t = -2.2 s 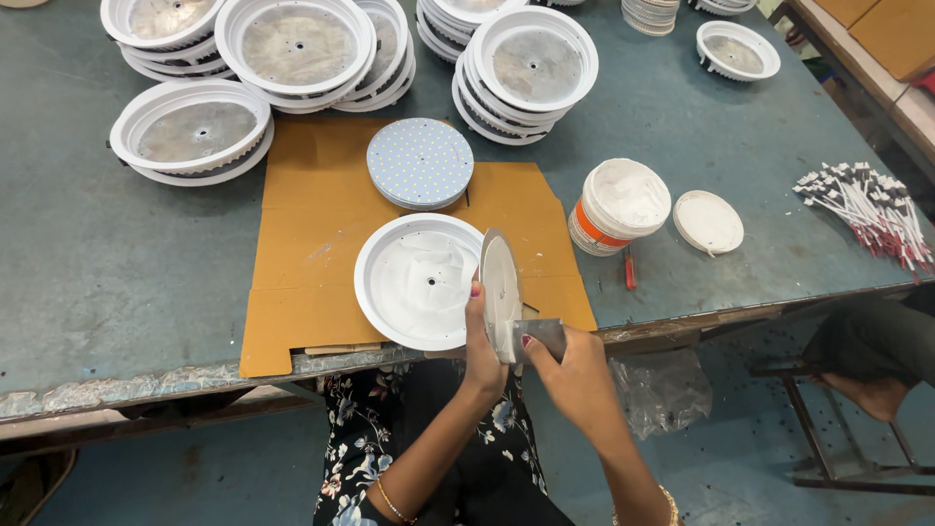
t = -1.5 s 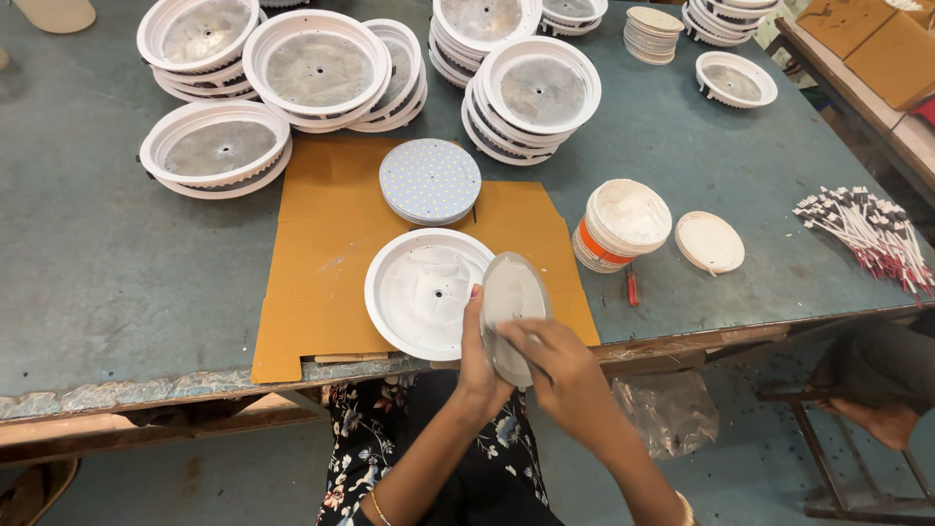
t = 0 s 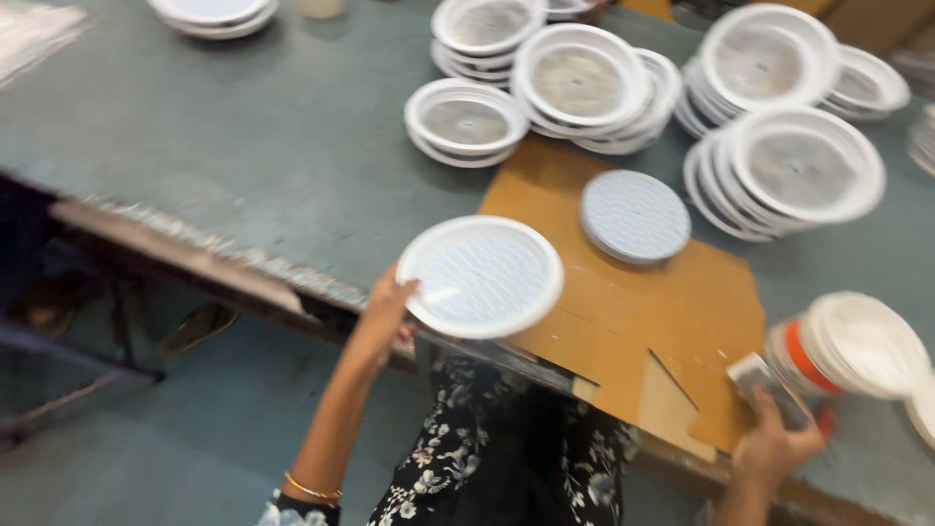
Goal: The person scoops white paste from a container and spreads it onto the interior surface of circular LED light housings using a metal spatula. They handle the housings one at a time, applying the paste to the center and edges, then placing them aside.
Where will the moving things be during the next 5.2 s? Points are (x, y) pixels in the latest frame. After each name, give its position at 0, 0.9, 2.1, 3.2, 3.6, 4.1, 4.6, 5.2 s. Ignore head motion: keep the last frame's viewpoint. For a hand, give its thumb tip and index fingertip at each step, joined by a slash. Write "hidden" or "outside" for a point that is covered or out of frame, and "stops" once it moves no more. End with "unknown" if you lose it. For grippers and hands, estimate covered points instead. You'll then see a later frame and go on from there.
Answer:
metal spatula: (768, 390) (761, 382) (746, 390) (543, 298) (555, 314) (576, 279) (566, 334) (544, 308)
round LED board with metal back: (481, 276) (57, 37) hidden hidden hidden hidden hidden hidden
white round light housing: (481, 278) (57, 40) hidden hidden hidden hidden hidden hidden
white round light housing: (466, 118) (466, 118) (557, 307) (562, 292) (557, 294) (556, 296) (554, 298) (529, 300)
left hand: (415, 282)/(418, 263) (416, 171)/(400, 166) (534, 251)/(556, 249) (537, 238)/(556, 237) (536, 235)/(552, 240) (536, 234)/(552, 240) (533, 237)/(550, 241) (511, 243)/(524, 242)
right hand: (758, 394)/(815, 390) (752, 384)/(795, 384) (742, 394)/(758, 387) (557, 301)/(564, 285) (571, 317)/(577, 308) (580, 294)/(581, 273) (571, 348)/(567, 327) (542, 298)/(544, 288)

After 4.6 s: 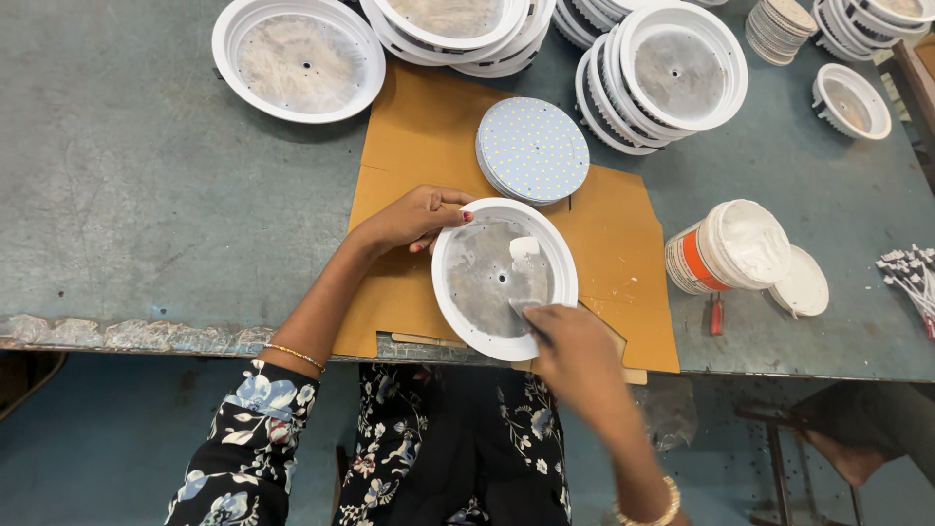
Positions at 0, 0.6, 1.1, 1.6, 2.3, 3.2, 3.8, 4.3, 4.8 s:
metal spatula: (530, 320) (497, 294) (715, 223) (716, 251) (731, 233) (722, 232) (635, 234) (520, 287) (572, 322)
white round light housing: (504, 278) (479, 286) (473, 288) (475, 290) (478, 288) (478, 285) (490, 287) (498, 283) (522, 312)
left hand: (469, 216)/(485, 213) (444, 226)/(454, 217) (436, 228)/(448, 211) (437, 229)/(449, 205) (439, 226)/(441, 221) (438, 220)/(430, 227) (455, 222)/(444, 234) (460, 219)/(442, 235) (485, 255)/(491, 234)
right hand: (539, 335)/(530, 312) (493, 283)/(493, 272) (723, 237)/(711, 223) (722, 264)/(711, 244) (728, 237)/(735, 213) (723, 235)/(735, 224) (648, 241)/(653, 223) (524, 327)/(515, 291) (570, 329)/(567, 313)

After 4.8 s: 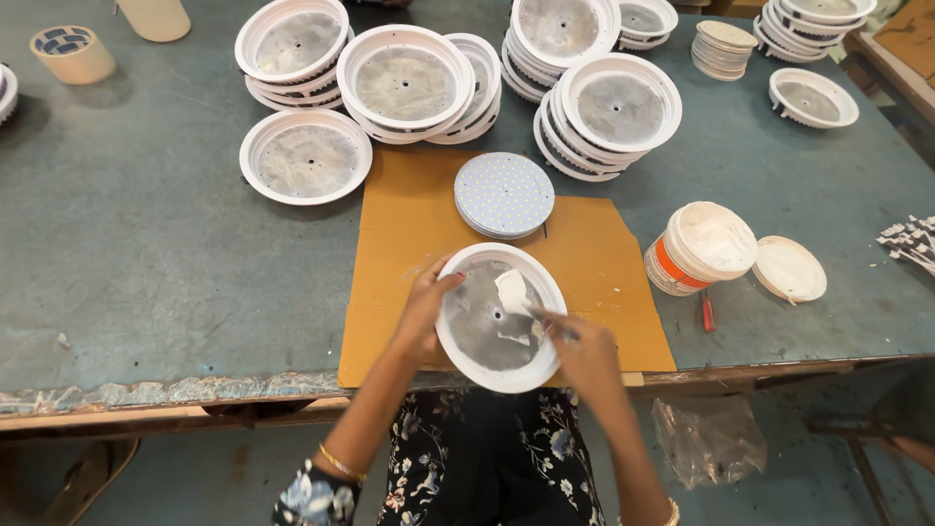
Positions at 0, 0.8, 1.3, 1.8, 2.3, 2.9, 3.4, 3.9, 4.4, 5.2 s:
metal spatula: (548, 320) (540, 289) (516, 372) (551, 316) (549, 385) (551, 328) (557, 293) (572, 314) (499, 316) (511, 353)
white round light housing: (500, 317) (529, 334) (521, 321) (524, 319) (535, 329) (527, 330) (523, 331) (523, 334) (525, 332) (519, 324)
left hand: (462, 274)/(467, 257) (503, 297)/(508, 271) (486, 269)/(500, 254) (490, 267)/(502, 251) (509, 301)/(511, 276) (488, 298)/(494, 274) (485, 306)/(488, 280) (483, 313)/(488, 287) (472, 305)/(482, 284) (463, 290)/(477, 274)
right hand: (545, 326)/(543, 314) (534, 296)/(534, 283) (541, 382)/(498, 357) (570, 331)/(554, 308) (544, 388)/(538, 369) (563, 337)/(543, 317) (559, 301)/(550, 282) (561, 313)/(570, 321) (505, 331)/(494, 303) (529, 373)/(507, 349)

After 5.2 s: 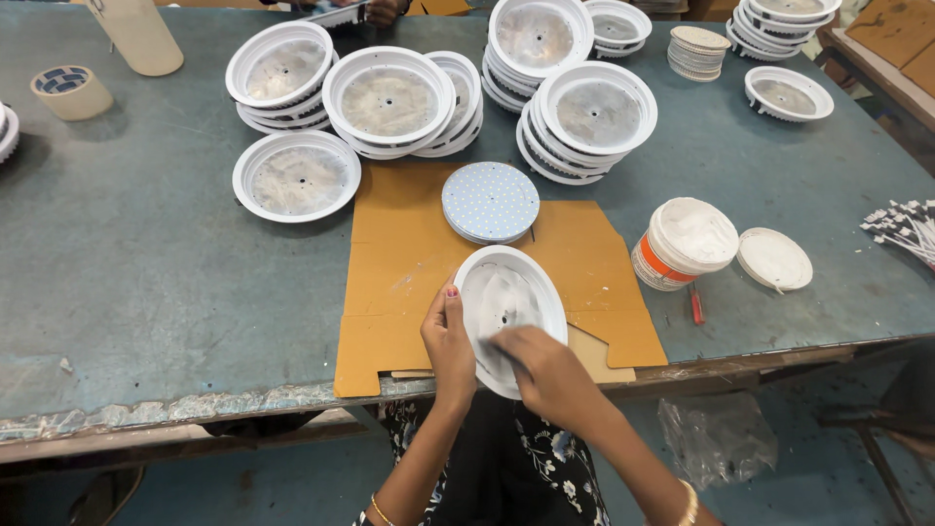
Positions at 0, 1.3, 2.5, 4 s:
metal spatula: (501, 348) (529, 364) (486, 342) (522, 291)
left hand: (451, 289)/(465, 273) (447, 300)/(457, 280) (442, 308)/(455, 286) (443, 300)/(458, 282)
right hand: (520, 366)/(497, 344) (535, 375)/(522, 356) (481, 349)/(485, 344) (519, 285)/(523, 291)

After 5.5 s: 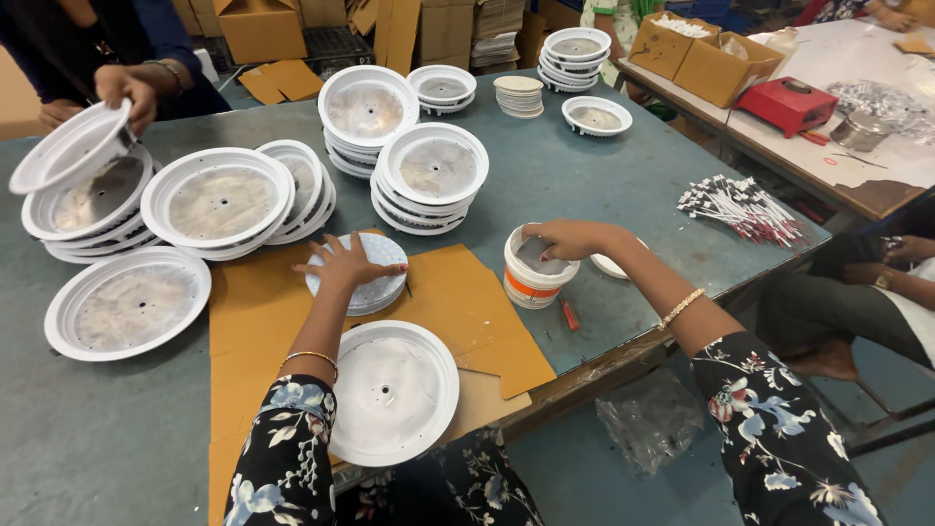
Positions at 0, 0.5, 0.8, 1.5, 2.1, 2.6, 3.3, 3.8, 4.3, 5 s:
metal spatula: (538, 254) (547, 235) (552, 235) (546, 236) (519, 256) (398, 352) (415, 359) (399, 399) (441, 369) (442, 368)
round LED board with metal back: (359, 269) (361, 268) (361, 269) (294, 411) (367, 392) (367, 399) (383, 403) (386, 400) (403, 411) (409, 407)
left hand: (406, 273)/(353, 232) (409, 273)/(358, 230) (398, 238)/(342, 207) (182, 424)/(256, 360) (285, 389)/(342, 352) (289, 397)/(336, 350) (324, 411)/(371, 366) (331, 410)/(373, 373) (383, 412)/(404, 362) (392, 391)/(418, 358)
right hand: (543, 261)/(522, 242) (551, 243)/(548, 219) (556, 241)/(553, 221) (546, 239)/(555, 216) (532, 257)/(530, 243) (412, 373)/(398, 344) (425, 382)/(418, 341) (426, 423)/(404, 392) (432, 378)/(427, 360) (434, 375)/(433, 355)

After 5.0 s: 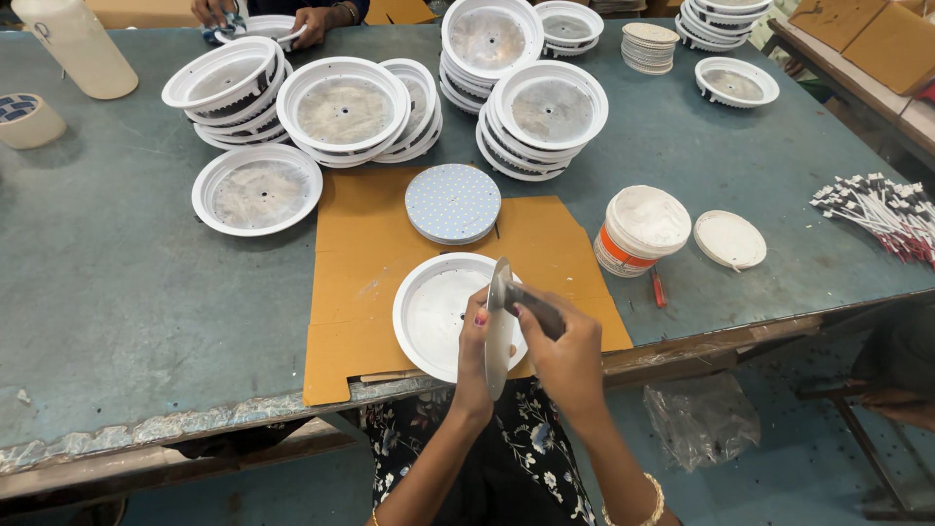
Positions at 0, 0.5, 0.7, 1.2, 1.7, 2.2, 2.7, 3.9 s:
metal spatula: (527, 304) (507, 382) (526, 326) (514, 352) (510, 343) (518, 311) (485, 353) (478, 313)
round LED board with metal back: (498, 329) (487, 321) (488, 322) (465, 323) (467, 316) (452, 311) (455, 315) (475, 327)
left hand: (480, 313)/(502, 291) (446, 298)/(487, 290) (432, 293)/(476, 277) (409, 297)/(449, 279) (435, 319)/(453, 288) (406, 327)/(443, 290) (410, 340)/(451, 306) (417, 314)/(455, 289)
right hand: (519, 308)/(520, 291) (507, 370)/(489, 350) (528, 331)/(517, 308) (530, 358)/(504, 332) (500, 346)/(501, 340) (508, 313)/(509, 308) (483, 352)/(473, 339) (492, 329)/(473, 310)

